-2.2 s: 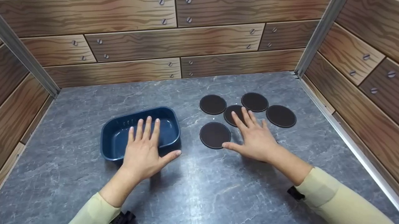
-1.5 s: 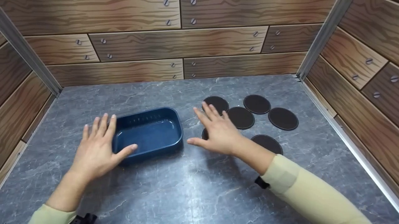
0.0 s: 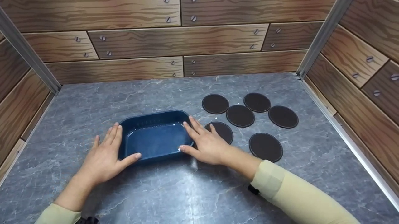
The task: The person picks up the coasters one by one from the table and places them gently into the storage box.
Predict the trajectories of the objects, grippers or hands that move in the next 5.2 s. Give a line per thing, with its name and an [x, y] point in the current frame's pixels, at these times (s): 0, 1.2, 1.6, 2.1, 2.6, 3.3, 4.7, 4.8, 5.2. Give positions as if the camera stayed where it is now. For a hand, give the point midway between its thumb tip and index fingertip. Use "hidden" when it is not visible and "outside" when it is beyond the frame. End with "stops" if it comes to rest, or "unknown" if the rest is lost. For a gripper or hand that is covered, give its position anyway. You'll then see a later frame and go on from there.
blue plastic storage box: [156, 136] [171, 145] stops
right hand: [189, 136] [204, 146] unknown

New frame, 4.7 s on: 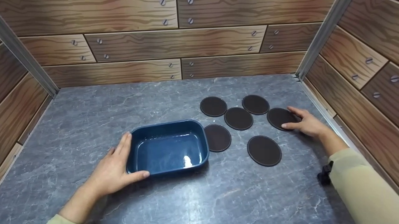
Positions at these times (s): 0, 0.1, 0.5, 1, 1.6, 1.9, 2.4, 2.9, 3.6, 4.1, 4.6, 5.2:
dark round coaster: [282, 119] [283, 119] [282, 119] [283, 119] [285, 118] [285, 115] [262, 105] [215, 112] [181, 135] [172, 142] [171, 145] [169, 149]
right hand: [288, 119] [288, 119] [288, 120] [288, 120] [289, 118] [290, 113] [271, 104] [226, 112] [192, 132] [182, 140] [181, 144] [182, 147]

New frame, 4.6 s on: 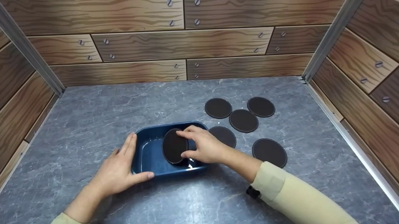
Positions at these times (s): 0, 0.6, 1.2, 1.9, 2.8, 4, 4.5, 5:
dark round coaster: [175, 146] [173, 150] [173, 154] stops
right hand: [185, 146] [187, 148] [212, 129] [259, 130] [271, 144] [270, 150] stops

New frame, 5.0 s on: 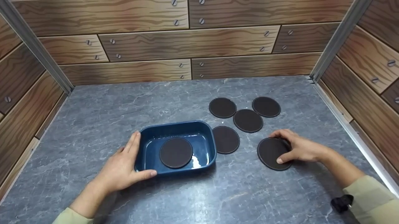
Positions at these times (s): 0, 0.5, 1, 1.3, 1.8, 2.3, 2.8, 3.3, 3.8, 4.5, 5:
dark round coaster: [275, 154] [274, 152] [271, 149] [263, 143] [247, 135] [222, 130] [199, 133] [186, 138] [179, 144] [176, 148] [175, 150]
right hand: [276, 151] [276, 149] [274, 143] [270, 138] [257, 133] [234, 128] [210, 131] [197, 136] [189, 142] [186, 147] [186, 148]

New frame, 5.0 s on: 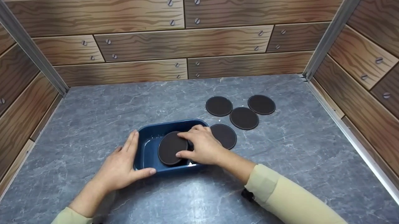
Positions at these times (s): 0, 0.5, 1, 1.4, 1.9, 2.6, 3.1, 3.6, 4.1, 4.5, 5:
dark round coaster: [262, 105] [262, 105] [262, 105] [262, 105] [262, 105] [262, 104] [262, 103] [261, 103] [263, 102] [267, 103] [274, 106]
right hand: [184, 146] [193, 132] [245, 97] [265, 90] [269, 98] [268, 104] [268, 104] [267, 105] [268, 104] [271, 106] [280, 105]

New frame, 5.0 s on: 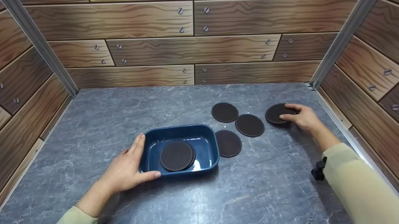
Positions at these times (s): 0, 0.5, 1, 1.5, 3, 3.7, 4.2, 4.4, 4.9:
dark round coaster: [281, 114] [283, 109] [262, 106] [233, 114] [179, 146] [176, 152] [176, 155] stops
right hand: [286, 114] [287, 108] [268, 106] [240, 114] [186, 145] [186, 149] [207, 123] [224, 112] [246, 112]

